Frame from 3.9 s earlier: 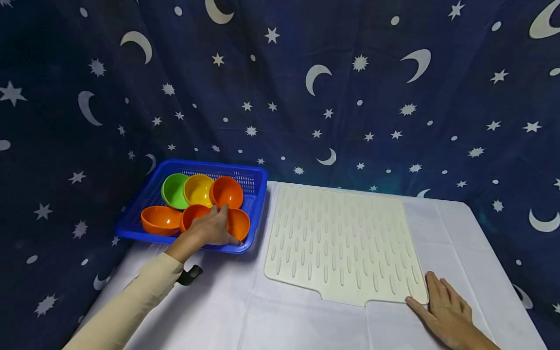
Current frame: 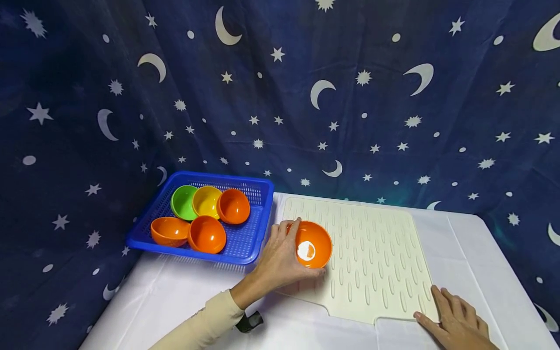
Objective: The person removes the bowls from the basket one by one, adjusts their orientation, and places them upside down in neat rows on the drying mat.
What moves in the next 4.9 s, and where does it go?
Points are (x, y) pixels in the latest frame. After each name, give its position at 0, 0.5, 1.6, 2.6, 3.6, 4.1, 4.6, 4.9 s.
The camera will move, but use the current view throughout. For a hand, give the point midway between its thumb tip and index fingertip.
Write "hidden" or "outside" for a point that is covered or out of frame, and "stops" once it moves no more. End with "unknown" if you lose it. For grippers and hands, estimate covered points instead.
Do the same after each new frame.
orange plastic bowl: (312, 244) (321, 244) (347, 245) (380, 242) (396, 221) (395, 227) stops
left hand: (314, 243) (323, 243) (350, 244) (387, 243) (399, 238) (394, 246) (401, 258) (403, 260)
right hand: (433, 302) (433, 303) (430, 300) (403, 245) (420, 234) (418, 234) (415, 236) (415, 237)

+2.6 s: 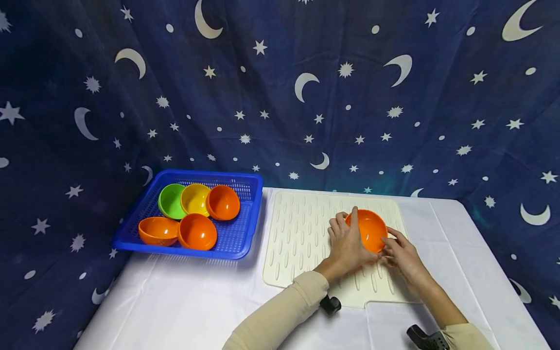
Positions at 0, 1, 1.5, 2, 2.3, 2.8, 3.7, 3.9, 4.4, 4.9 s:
orange plastic bowl: (367, 230) (382, 210) (381, 216) stops
left hand: (374, 231) (385, 226) (380, 234) (387, 245) (390, 247) (389, 247) (361, 233) (344, 234) (299, 227) (245, 212)
right hand: (389, 233) (404, 221) (403, 222) (400, 223) (399, 225) (395, 229) (394, 248) (393, 262) (419, 287) (418, 289)

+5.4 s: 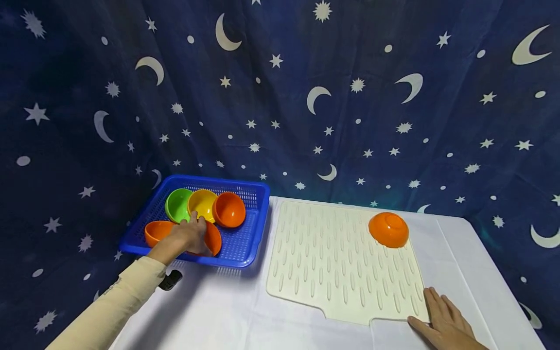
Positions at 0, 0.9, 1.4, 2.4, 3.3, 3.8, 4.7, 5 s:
orange plastic bowl: (206, 238) (204, 234) (212, 226) (242, 225) (276, 229) (303, 240) (342, 231) (348, 223)
left hand: (208, 239) (203, 231) (209, 228) (241, 223) (276, 228) (306, 238) (343, 234) (347, 229)
right hand: (423, 309) (423, 303) (421, 302) (419, 300) (421, 299) (374, 276) (361, 238) (364, 233)

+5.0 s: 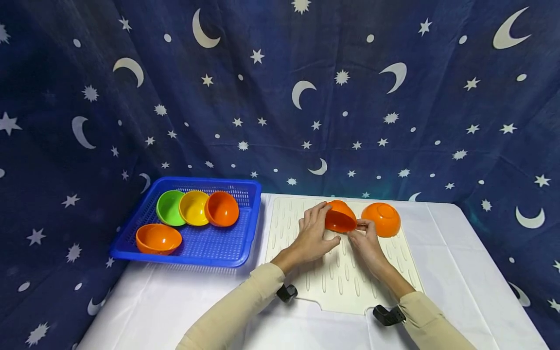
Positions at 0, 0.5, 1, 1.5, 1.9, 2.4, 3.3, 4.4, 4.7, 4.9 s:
left hand: (338, 222) (334, 221) (334, 234) (339, 243) (339, 243) (339, 244) (335, 244) (290, 251) (263, 247) (248, 243)
right hand: (356, 225) (355, 221) (352, 229) (350, 231) (347, 234) (344, 239) (348, 242) (411, 296) (420, 298) (420, 300)

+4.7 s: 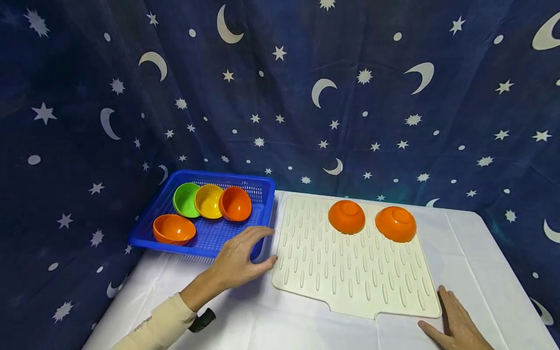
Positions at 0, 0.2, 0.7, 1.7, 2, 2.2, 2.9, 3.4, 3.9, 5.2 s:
orange plastic bowl: (174, 229) (174, 229) (174, 229) (179, 232) (179, 231) (179, 231) (181, 230) (188, 221) (203, 221) (257, 231)
left hand: (277, 245) (262, 240) (250, 235) (187, 218) (183, 224) (182, 224) (179, 225) (183, 216) (203, 219) (256, 231)
right hand: (434, 307) (435, 309) (434, 303) (434, 304) (433, 303) (433, 303) (434, 303) (433, 301) (434, 302) (365, 290)

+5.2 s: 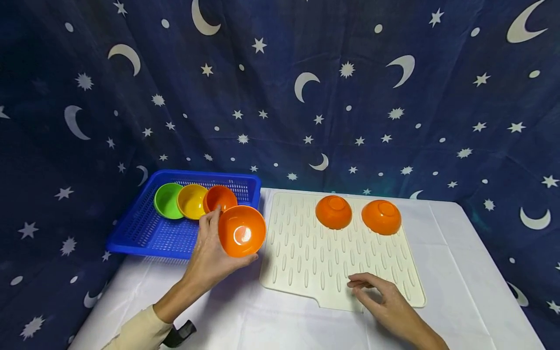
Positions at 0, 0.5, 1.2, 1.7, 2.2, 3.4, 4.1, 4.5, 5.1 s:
orange plastic bowl: (242, 231) (272, 238) (297, 244) (300, 228) (302, 223) (295, 221) (297, 210) stops
left hand: (240, 231) (270, 239) (300, 250) (301, 245) (297, 248) (296, 235) (300, 237) (300, 241) (304, 252)
right hand: (353, 286) (303, 274) (318, 251) (321, 250) (315, 236) (307, 230) (305, 229) (302, 229) (304, 250)

